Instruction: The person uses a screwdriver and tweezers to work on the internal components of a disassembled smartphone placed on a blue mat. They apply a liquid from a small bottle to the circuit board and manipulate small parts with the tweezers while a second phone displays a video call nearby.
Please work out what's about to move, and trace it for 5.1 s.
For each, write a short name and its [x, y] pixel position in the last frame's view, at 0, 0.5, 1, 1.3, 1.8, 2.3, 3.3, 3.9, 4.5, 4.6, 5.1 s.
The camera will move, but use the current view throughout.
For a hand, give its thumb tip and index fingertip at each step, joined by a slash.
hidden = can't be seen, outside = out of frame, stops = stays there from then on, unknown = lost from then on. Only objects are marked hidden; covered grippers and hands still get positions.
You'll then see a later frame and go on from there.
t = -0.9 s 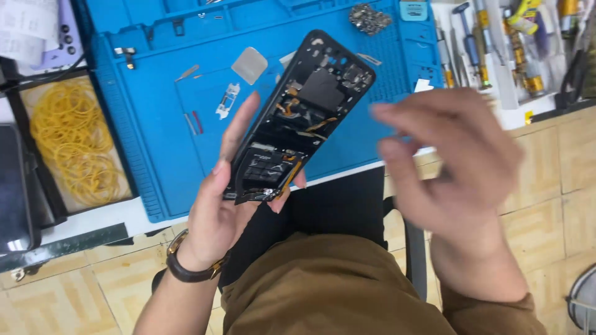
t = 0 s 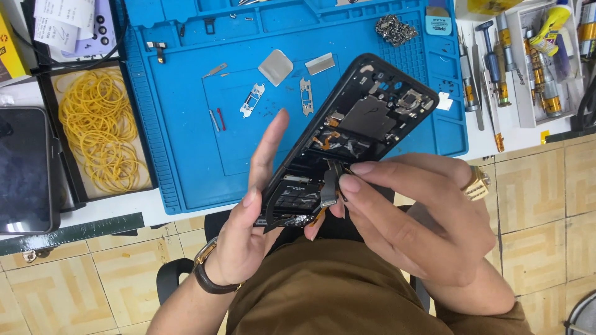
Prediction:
disassembled black smartphone: [343, 141] [338, 146] [346, 143] [344, 127] [348, 131] [351, 130] [356, 118] [363, 124] [357, 131] [357, 132] [358, 137]
left hand: [254, 188]/[286, 118] [262, 200]/[272, 115] [286, 181]/[338, 158] [295, 156]/[339, 179] [298, 170]/[343, 142] [299, 162]/[347, 169] [322, 143]/[359, 164] [322, 154]/[365, 168] [319, 181]/[346, 142] stops
right hand: [354, 187]/[348, 182] [354, 182]/[350, 176] [348, 157]/[349, 149] [376, 134]/[351, 140] [349, 148]/[357, 142] [366, 147]/[361, 145] [381, 116]/[374, 124] [386, 140]/[381, 144] [360, 160]/[369, 153] [363, 157]/[367, 154] [355, 159]/[363, 155]

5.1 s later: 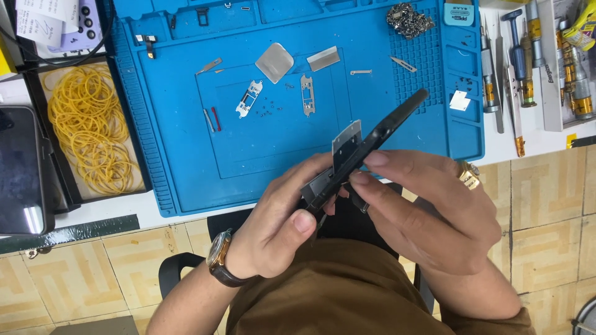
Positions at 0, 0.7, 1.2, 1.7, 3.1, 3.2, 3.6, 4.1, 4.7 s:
disassembled black smartphone: [359, 156] [342, 160] [342, 161] [341, 151] [340, 147] [340, 147] [340, 149] [343, 152] [347, 157]
left hand: [306, 214]/[347, 158] [286, 201]/[351, 210] [285, 203]/[342, 201] [294, 194]/[348, 183] [294, 190]/[344, 196] [296, 192]/[343, 197] [297, 192]/[341, 200] [301, 200]/[347, 198] [292, 196]/[348, 222]
right hand: [355, 180]/[363, 176] [358, 204]/[367, 190] [353, 210]/[359, 202] [365, 174]/[351, 179] [357, 153]/[356, 156] [355, 152]/[355, 156] [352, 168]/[349, 160] [348, 161]/[349, 163] [361, 164]/[376, 155]

